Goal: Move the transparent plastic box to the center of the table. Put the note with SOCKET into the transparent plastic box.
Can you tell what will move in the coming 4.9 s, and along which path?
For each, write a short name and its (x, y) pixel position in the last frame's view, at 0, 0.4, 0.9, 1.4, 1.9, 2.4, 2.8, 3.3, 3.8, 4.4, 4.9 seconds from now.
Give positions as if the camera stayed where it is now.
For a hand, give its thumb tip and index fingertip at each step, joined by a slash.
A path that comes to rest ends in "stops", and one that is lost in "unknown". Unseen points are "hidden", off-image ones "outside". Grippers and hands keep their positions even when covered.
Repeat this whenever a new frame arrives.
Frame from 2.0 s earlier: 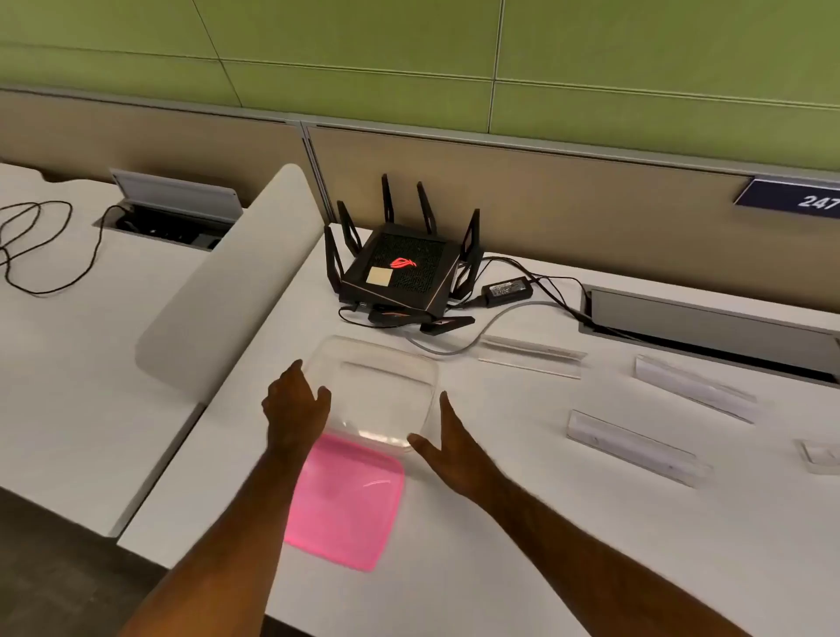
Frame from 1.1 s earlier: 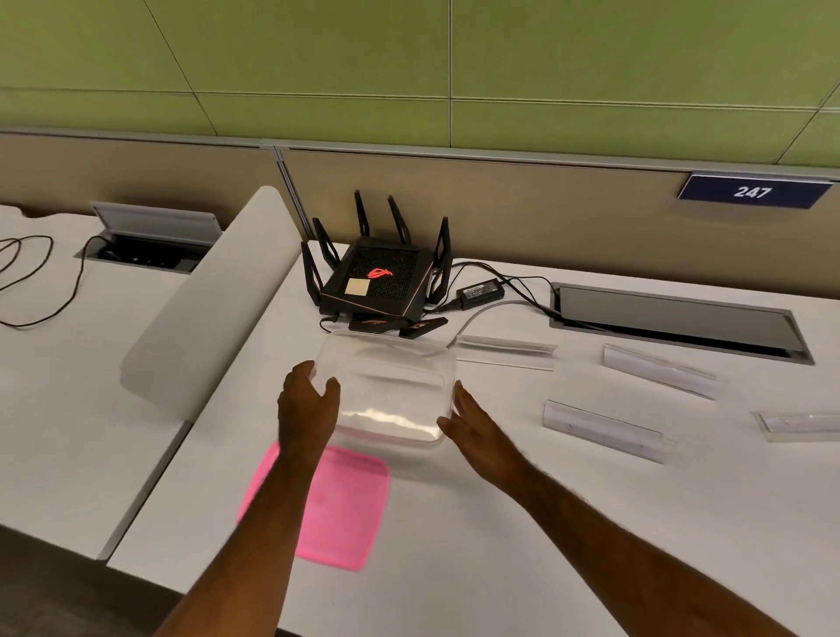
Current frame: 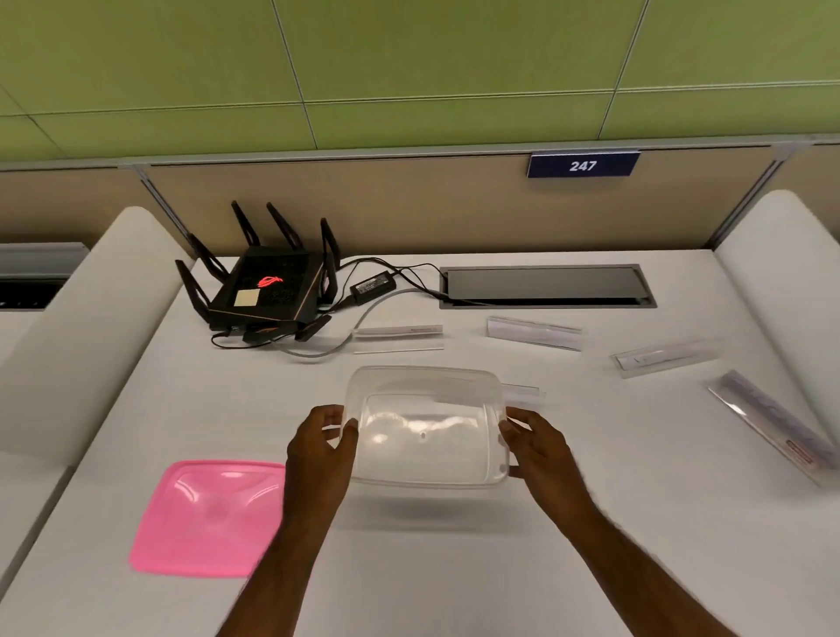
transparent plastic box: (425, 428) (493, 454) (537, 484) (530, 498) stops
SOCKET note in clear holder: (492, 393) (492, 393) (492, 393) (492, 393) (492, 393) (492, 393) (492, 393) (491, 392) (498, 374) (522, 378) (540, 415)
left hand: (351, 422)/(346, 412) (419, 447)/(416, 439) (459, 479)/(460, 464) (455, 490)/(452, 470) (447, 462)/(447, 453) (442, 410)/(429, 398) (454, 403)/(428, 383) (458, 398)/(440, 380) (466, 381)/(442, 350) (477, 406)/(461, 353) (493, 436)/(483, 389)
right hand: (507, 426)/(503, 412) (580, 452)/(573, 440) (631, 488)/(622, 473) (627, 503)/(620, 495) (623, 463)/(619, 469) (586, 415)/(579, 420) (549, 407)/(550, 403) (545, 400)/(543, 404) (563, 372)/(554, 383) (596, 364)/(594, 387) (612, 395)/(626, 408)

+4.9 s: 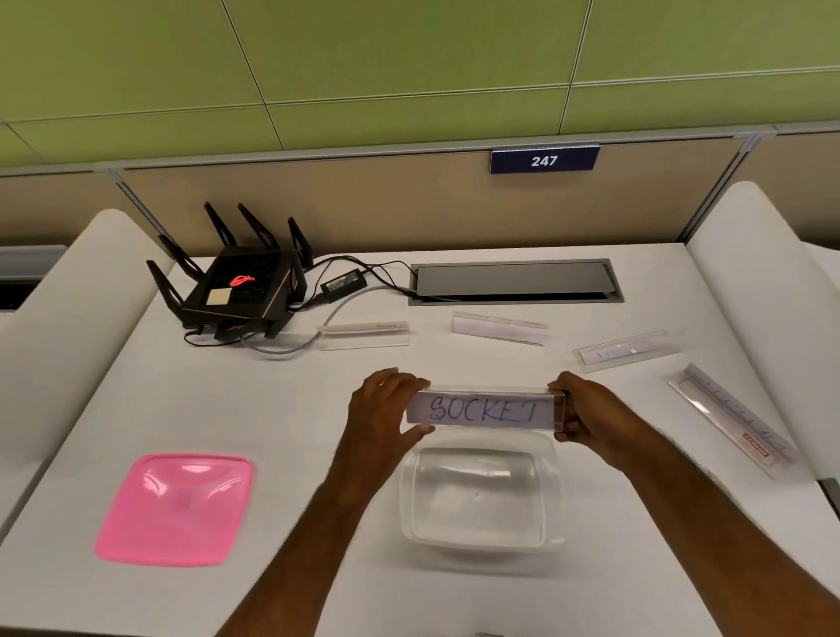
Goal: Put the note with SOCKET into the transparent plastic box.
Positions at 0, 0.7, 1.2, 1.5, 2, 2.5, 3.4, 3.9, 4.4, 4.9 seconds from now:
SOCKET note in clear holder: (482, 408) (479, 403) (479, 407) (485, 427) (481, 466) (480, 468) (478, 465) stops
left hand: (433, 428)/(422, 383) (428, 427)/(415, 371) (429, 432)/(417, 379) (437, 449)/(428, 399) (437, 490)/(441, 444) (432, 494)/(435, 449) (413, 450)/(424, 462) (419, 448)/(424, 460) (440, 443)/(439, 446) (366, 389)/(359, 377)
right hand: (550, 387)/(561, 401) (532, 430)/(539, 370) (531, 434)/(538, 380) (531, 452)/(541, 412) (530, 488)/(531, 454) (529, 480)/(528, 458) (552, 472)/(531, 469) (542, 475)/(525, 467) (495, 442)/(515, 456) (460, 366)/(460, 381)

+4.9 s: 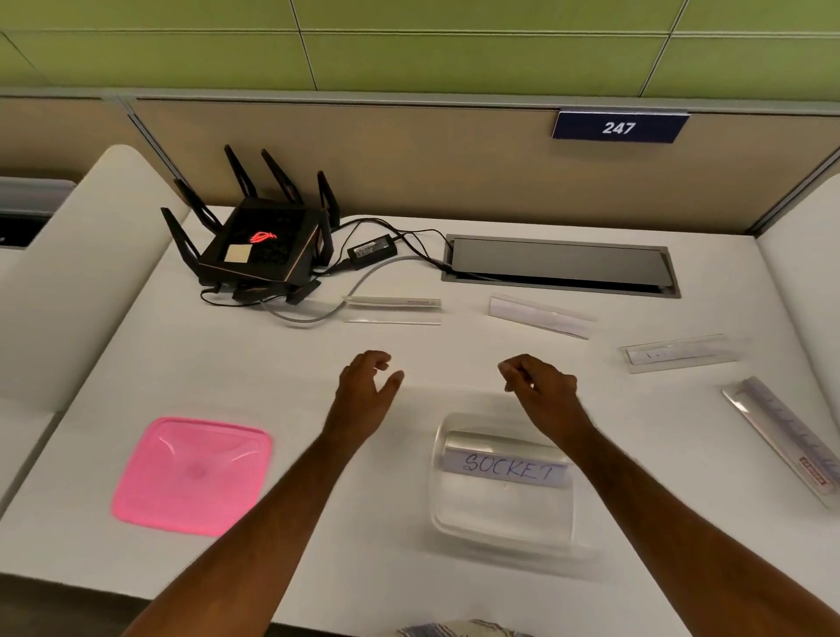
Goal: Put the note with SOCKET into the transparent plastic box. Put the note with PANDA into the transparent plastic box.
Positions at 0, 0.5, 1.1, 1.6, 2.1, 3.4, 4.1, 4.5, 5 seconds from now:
PANDA note in clear holder: (392, 310) (392, 310) (398, 309) (401, 305) (419, 304) (454, 355) (478, 370) (499, 386) (521, 440)
left hand: (399, 375)/(391, 361) (359, 319)/(341, 313) (360, 292)/(343, 296) (352, 291)/(348, 291) (356, 308)/(357, 295) (380, 367)/(369, 337) (418, 389)/(408, 335) (441, 405)/(432, 354) (465, 459)/(462, 404)
right hand: (507, 362)/(504, 377) (454, 329)/(466, 322) (430, 304)/(447, 297) (438, 306)/(451, 290) (481, 313)/(480, 305) (515, 388)/(531, 343) (542, 402)/(555, 355) (562, 419)/(575, 369) (588, 479)/(592, 431)

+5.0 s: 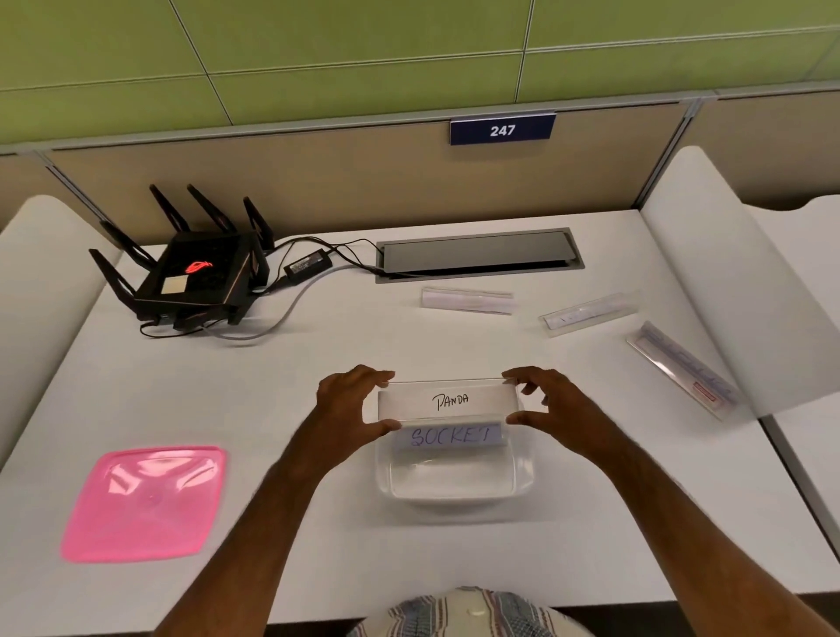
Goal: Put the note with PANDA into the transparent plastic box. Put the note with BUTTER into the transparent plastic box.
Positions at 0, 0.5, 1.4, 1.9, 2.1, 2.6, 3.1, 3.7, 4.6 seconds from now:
PANDA note in clear holder: (448, 399) (458, 441) (452, 466) (449, 458) stops
left hand: (399, 425)/(391, 377) (409, 464)/(414, 422) (400, 466)/(404, 464) (394, 451)/(396, 438) (399, 461)/(401, 450) (424, 403)/(427, 395) (423, 325)/(408, 305) (437, 308)/(413, 287) (430, 309)/(403, 283)
right hand: (507, 421)/(504, 379) (516, 456)/(502, 415) (514, 450)/(502, 449) (515, 454)/(504, 454) (510, 441)/(498, 439) (480, 396)/(484, 395) (506, 331)/(513, 323) (490, 315)/(515, 304) (503, 319)/(517, 291)

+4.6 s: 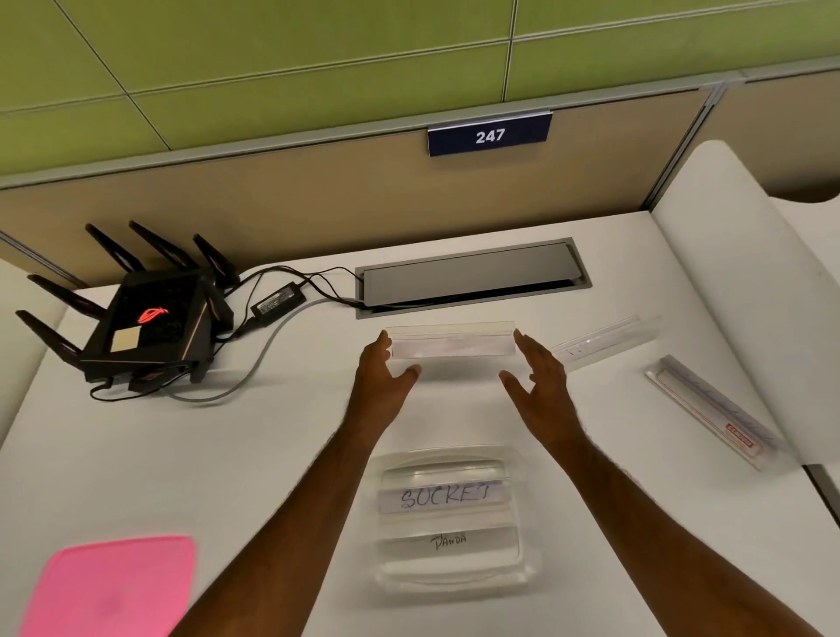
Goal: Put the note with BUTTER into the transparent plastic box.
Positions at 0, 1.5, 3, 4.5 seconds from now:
BUTTER note in clear holder: (453, 341) (440, 409) (437, 430) (447, 529)
left hand: (417, 365)/(384, 332) (381, 457)/(364, 407) (373, 478)/(354, 423) (378, 537)/(380, 527)
right hand: (503, 374)/(517, 337) (502, 407)/(506, 388) (499, 461)/(508, 409) (517, 510)/(507, 515)

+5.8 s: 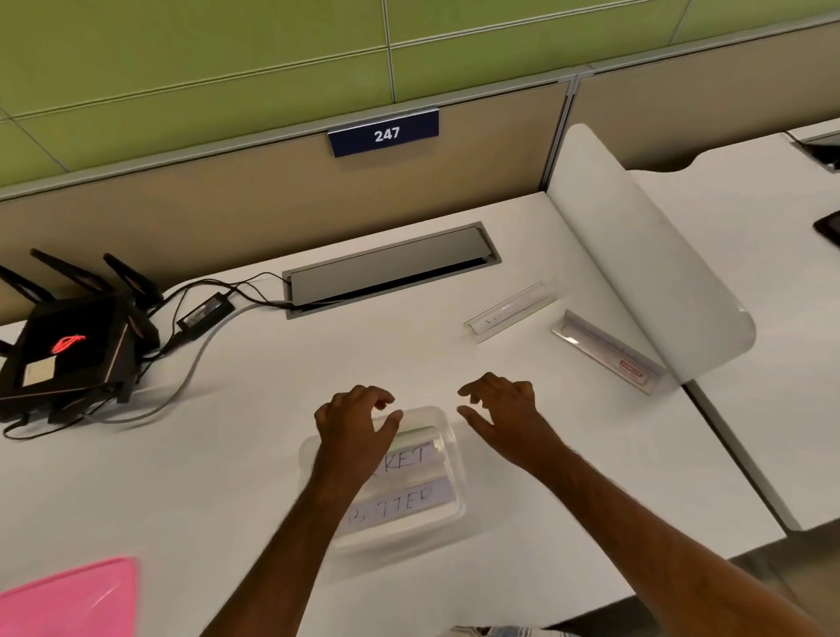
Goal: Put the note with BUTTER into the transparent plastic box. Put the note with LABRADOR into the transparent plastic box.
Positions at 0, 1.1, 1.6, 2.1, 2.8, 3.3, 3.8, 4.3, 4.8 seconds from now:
LABRADOR note in clear holder: (512, 310) (513, 306) (510, 302) (493, 298) (450, 345) (384, 379) (362, 407) (363, 429) (364, 427)
left hand: (398, 410)/(394, 403) (497, 328)/(476, 321) (495, 331)/(467, 315) (458, 335)/(440, 293) (400, 359)/(384, 330) (313, 382)/(313, 371) (301, 429)/(297, 405) (316, 473)/(288, 414) (316, 470)/(291, 413)
right hand: (463, 406)/(462, 395) (546, 301)/(561, 291) (539, 297)/(552, 274) (532, 302)/(546, 269) (499, 338)/(508, 315) (457, 372)/(454, 348) (433, 413)/(429, 377) (431, 431)/(428, 397) (434, 434)/(430, 396)

